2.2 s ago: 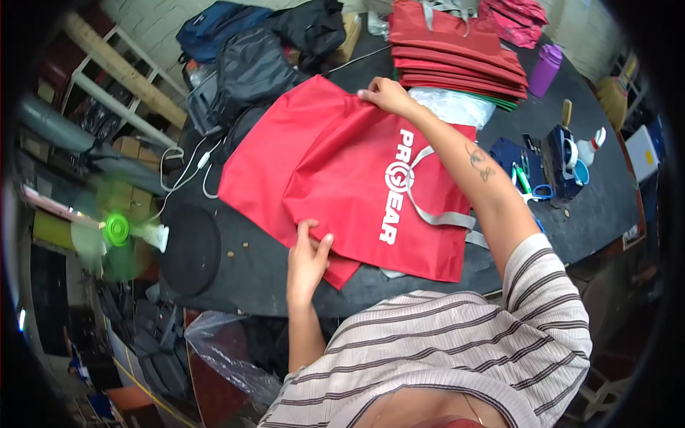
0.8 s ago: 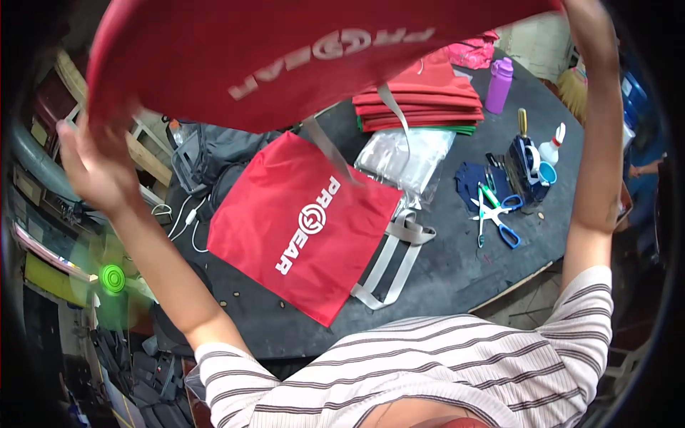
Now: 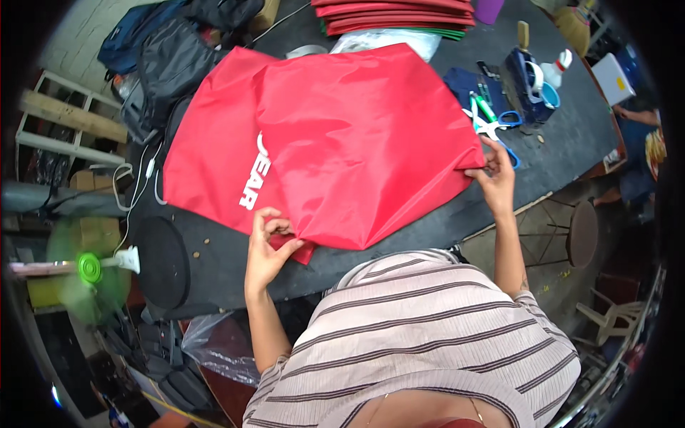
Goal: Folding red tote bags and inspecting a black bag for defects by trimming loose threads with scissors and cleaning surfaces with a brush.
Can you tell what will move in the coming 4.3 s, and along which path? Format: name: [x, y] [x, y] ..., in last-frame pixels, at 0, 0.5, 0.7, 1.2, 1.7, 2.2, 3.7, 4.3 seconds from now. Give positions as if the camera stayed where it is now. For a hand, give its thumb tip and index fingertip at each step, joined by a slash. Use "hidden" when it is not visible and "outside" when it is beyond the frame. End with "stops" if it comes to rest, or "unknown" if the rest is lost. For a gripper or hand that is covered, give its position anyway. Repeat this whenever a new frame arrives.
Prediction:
left hand: [303, 245]/[280, 211] [256, 220]/[243, 210] [286, 231]/[266, 198] [273, 217]/[261, 217] [256, 211]/[255, 215] [290, 223]/[280, 207] [297, 194]/[280, 180] [419, 217]/[425, 184]
right hand: [467, 171]/[480, 138] [481, 166]/[486, 161] [474, 181]/[476, 156] [480, 173]/[478, 174] [480, 164]/[478, 167] [470, 184]/[469, 170] [466, 170]/[474, 176] [432, 121]/[435, 107]

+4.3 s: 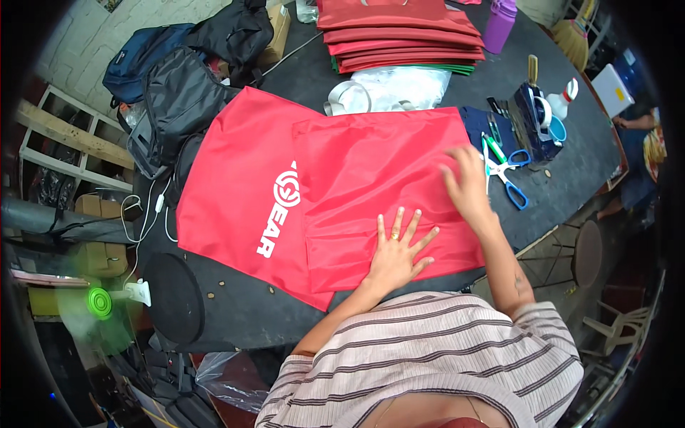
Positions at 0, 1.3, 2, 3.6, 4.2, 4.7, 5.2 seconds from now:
right hand: [445, 168]/[449, 154] [353, 98]/[341, 94] [351, 38]/[352, 27] [354, 122]/[362, 105] [422, 147]/[436, 121] [411, 145]/[425, 121] unknown

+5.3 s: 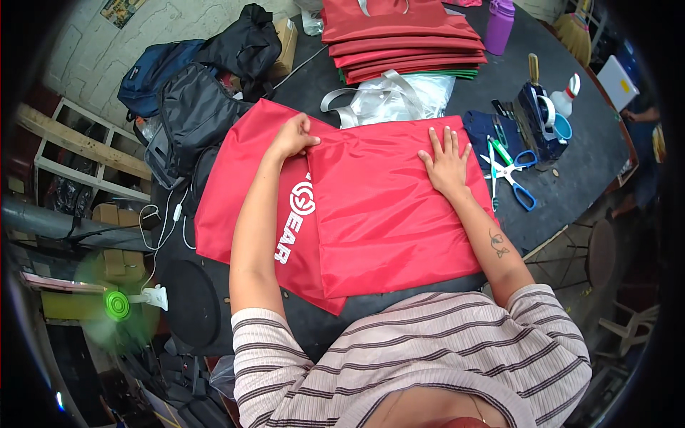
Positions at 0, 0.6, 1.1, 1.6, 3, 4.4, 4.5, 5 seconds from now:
red tote bag with grey handles: [394, 205] [401, 206] [409, 214] [421, 220] [396, 8] [426, 41] stops
red tote bag with grey handles: [244, 187] [244, 187] [244, 187] [244, 187] [244, 187] [301, 210] stops
left hand: [319, 140]/[306, 132] [316, 147]/[309, 129] [360, 261]/[352, 231] [317, 243]/[309, 233] [334, 34]/[325, 26] [352, 190]/[374, 151] [335, 160]/[364, 134] [433, 210]/[419, 196]

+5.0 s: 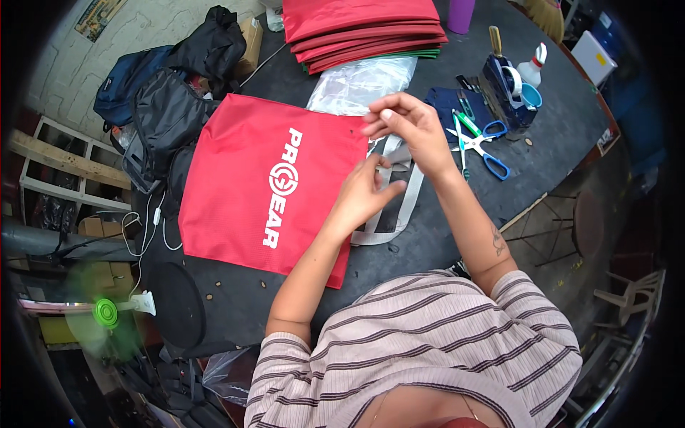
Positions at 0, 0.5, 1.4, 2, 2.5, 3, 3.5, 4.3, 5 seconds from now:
red tote bag with grey handles: [273, 184] [277, 183] [271, 176] [299, 177] [300, 174] [321, 173] [320, 168] [309, 163] [306, 168]
left hand: [399, 184]/[385, 173] [416, 172]/[408, 159] [196, 41]/[219, 38] outside [228, 105]/[243, 119] [205, 139]/[205, 159] [341, 173]/[326, 142] [364, 172]/[362, 160] [347, 168]/[361, 153]
right hand: [384, 122]/[372, 111] [386, 142]/[379, 119] [416, 220]/[432, 185] [450, 183]/[450, 169] [393, 153]/[396, 149] [435, 125]/[438, 120] [399, 159]/[402, 145] [411, 171]/[417, 162] [462, 124]/[466, 116]

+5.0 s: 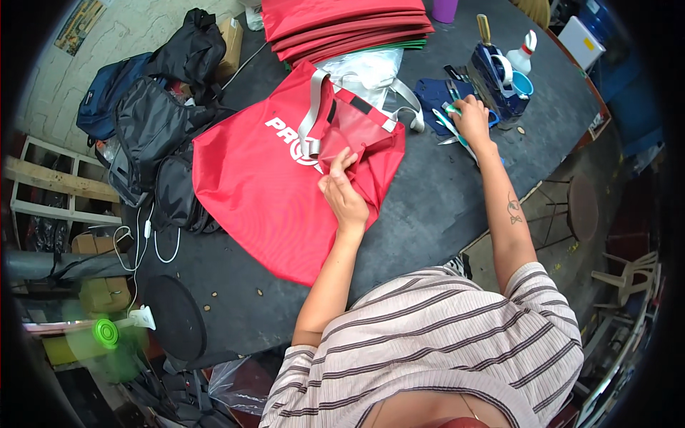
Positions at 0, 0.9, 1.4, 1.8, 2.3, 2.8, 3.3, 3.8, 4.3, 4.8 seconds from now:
green lighter: [454, 111] [387, 175] [372, 182] [373, 182] [372, 183] [373, 184] [403, 174] [393, 184] [390, 181] [402, 177]
left hand: [336, 169]/[350, 152] [342, 166]/[369, 157] [341, 171]/[366, 158] [340, 172]/[367, 159] [342, 172]/[367, 160] [347, 171]/[366, 157] [367, 169]/[364, 156] [355, 153]/[386, 154] [355, 159]/[385, 157] [358, 161]/[385, 155]
right hand: [451, 115]/[456, 107] [371, 175]/[388, 166] [366, 185]/[375, 170] [366, 187]/[375, 170] [366, 187]/[374, 172] [365, 185]/[375, 171] [392, 171]/[395, 162] [381, 182]/[391, 162] [383, 180]/[391, 164] [390, 175]/[406, 154]

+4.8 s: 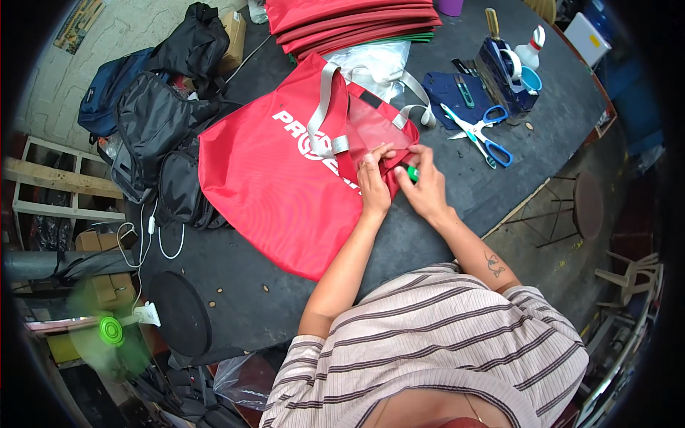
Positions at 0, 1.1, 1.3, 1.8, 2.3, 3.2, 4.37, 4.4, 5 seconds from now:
red tote bag with grey handles: [301, 163] [301, 165] [302, 166] [303, 166] [302, 167] [293, 184] [295, 205] stops
green lighter: [411, 172] [433, 147] [405, 135] [408, 173] [409, 172] [340, 150] [357, 156] [357, 157] [375, 148]
left hand: [367, 155]/[393, 149] [363, 160]/[371, 137] [362, 165]/[364, 138] [345, 176]/[347, 144] [304, 173]/[321, 142] [314, 167]/[318, 161] [319, 138]/[341, 127] stops
right hand: [398, 169]/[414, 149] [417, 143]/[433, 126] [394, 142]/[404, 120] [401, 183]/[406, 164] [405, 182]/[408, 167] [334, 158]/[323, 127] [347, 157]/[360, 144] [347, 157]/[360, 144] [366, 146]/[380, 137]

